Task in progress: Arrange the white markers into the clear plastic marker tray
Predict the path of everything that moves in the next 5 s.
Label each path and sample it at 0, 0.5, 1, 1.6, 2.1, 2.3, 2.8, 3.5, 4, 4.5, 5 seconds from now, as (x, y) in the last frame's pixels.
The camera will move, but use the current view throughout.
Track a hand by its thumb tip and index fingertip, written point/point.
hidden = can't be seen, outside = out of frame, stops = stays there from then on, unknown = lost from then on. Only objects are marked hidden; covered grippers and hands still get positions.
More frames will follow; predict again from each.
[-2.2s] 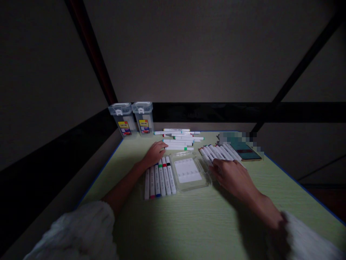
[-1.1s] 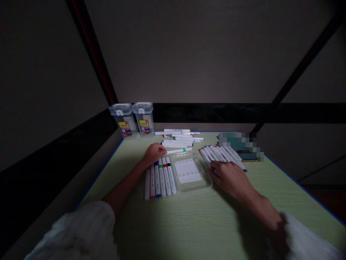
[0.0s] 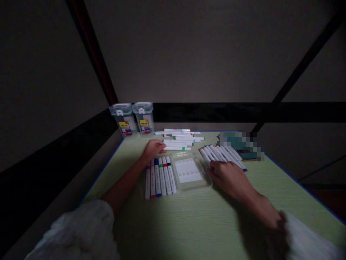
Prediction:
white marker with green band: (177, 149) (184, 145) (194, 147) (201, 151) (202, 152) (202, 155) (196, 165) (187, 169) (182, 169) (181, 168) (179, 169)
left hand: (167, 146)/(166, 147) (171, 145)/(168, 145) (177, 147)/(176, 148) (185, 159)/(186, 153) (190, 171)/(191, 164) (192, 178)/(192, 169) (189, 160)/(188, 155) (185, 150)/(183, 148) (180, 150)/(180, 150) (175, 151)/(177, 149) (173, 152)/(175, 153)
right hand: (211, 169)/(214, 174) (210, 167)/(211, 172) (202, 173)/(195, 155) (202, 174)/(197, 152) (200, 175)/(192, 154) (198, 177)/(189, 158) (193, 193)/(189, 174) (191, 196)/(184, 181) (187, 192)/(181, 182) (187, 189)/(182, 181) (185, 189)/(180, 180)

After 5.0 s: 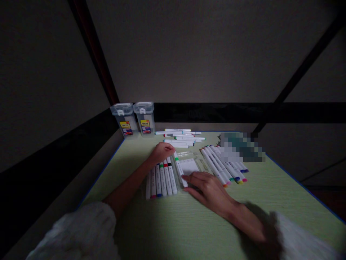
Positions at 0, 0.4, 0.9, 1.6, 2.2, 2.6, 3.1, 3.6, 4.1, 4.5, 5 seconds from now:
right hand: (186, 189)/(181, 180) (185, 190)/(180, 181) (185, 192)/(179, 183) (184, 198)/(178, 184) stops

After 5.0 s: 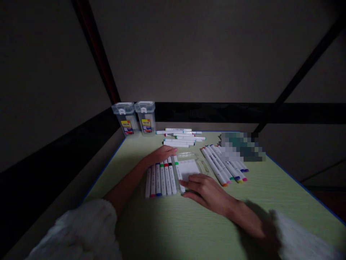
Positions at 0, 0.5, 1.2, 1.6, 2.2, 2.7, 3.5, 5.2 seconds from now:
left hand: (177, 150)/(175, 158) (177, 150)/(175, 158) (176, 148)/(175, 156) (169, 130)/(170, 137) (171, 128)/(172, 132) (172, 143)/(173, 134) (173, 147)/(175, 140) unknown

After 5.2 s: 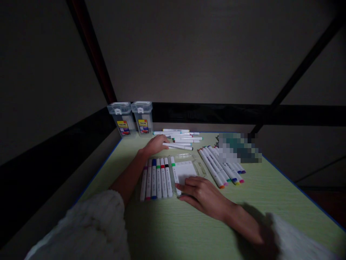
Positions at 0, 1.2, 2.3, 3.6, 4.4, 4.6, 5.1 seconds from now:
thick white marker with dark ends: hidden (178, 143) (178, 141) (187, 148) (183, 163) (183, 163) (186, 170)
right hand: (180, 199)/(175, 188) (180, 199)/(174, 188) (181, 198)/(175, 188) (189, 182)/(184, 173) (200, 172)/(193, 167) (197, 174)/(191, 169) (191, 187)/(184, 176)

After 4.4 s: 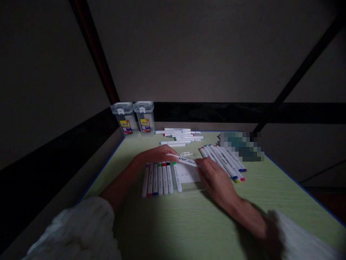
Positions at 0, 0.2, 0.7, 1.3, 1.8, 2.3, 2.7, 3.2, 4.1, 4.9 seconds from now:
thick white marker with dark ends: (184, 160) (184, 160) (186, 167) (182, 171) (181, 168) stops
left hand: (179, 161)/(174, 167) (178, 159)/(177, 162) (178, 159)/(178, 154) (180, 156)/(180, 150) (180, 154)/(177, 148) stops
right hand: (200, 169)/(194, 165) (198, 171)/(192, 166) (192, 183)/(185, 173) (184, 198)/(179, 182) (183, 193)/(178, 178) (183, 193)/(179, 179) (183, 193)/(178, 178) (183, 192)/(178, 178) (181, 194)/(177, 186) (181, 193)/(177, 188)

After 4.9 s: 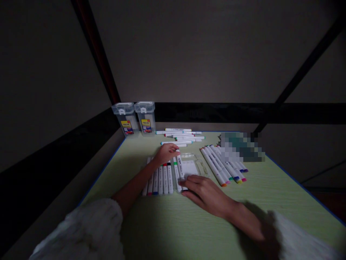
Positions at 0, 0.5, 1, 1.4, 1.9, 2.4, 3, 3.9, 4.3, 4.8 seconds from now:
thick white marker with dark ends: (181, 169) (181, 169) (181, 168) (181, 167) (182, 164) (189, 154) (192, 151) (188, 159) (193, 158) (224, 142)
left hand: (179, 154)/(179, 150) (177, 152)/(179, 150) (177, 150)/(178, 150) (177, 150)/(178, 149) (176, 146)/(176, 144) (174, 138)/(174, 136) (175, 137)/(173, 137) (181, 144)/(180, 143) (183, 144)/(182, 141) (177, 140)/(176, 138)
right hand: (183, 193)/(178, 188) (183, 193)/(179, 188) (183, 193)/(179, 187) (183, 193)/(179, 187) (188, 186)/(181, 179) (203, 169)/(199, 163) (213, 163)/(208, 160) (195, 171)/(203, 180) (199, 169)/(207, 178) (225, 154)/(233, 164)

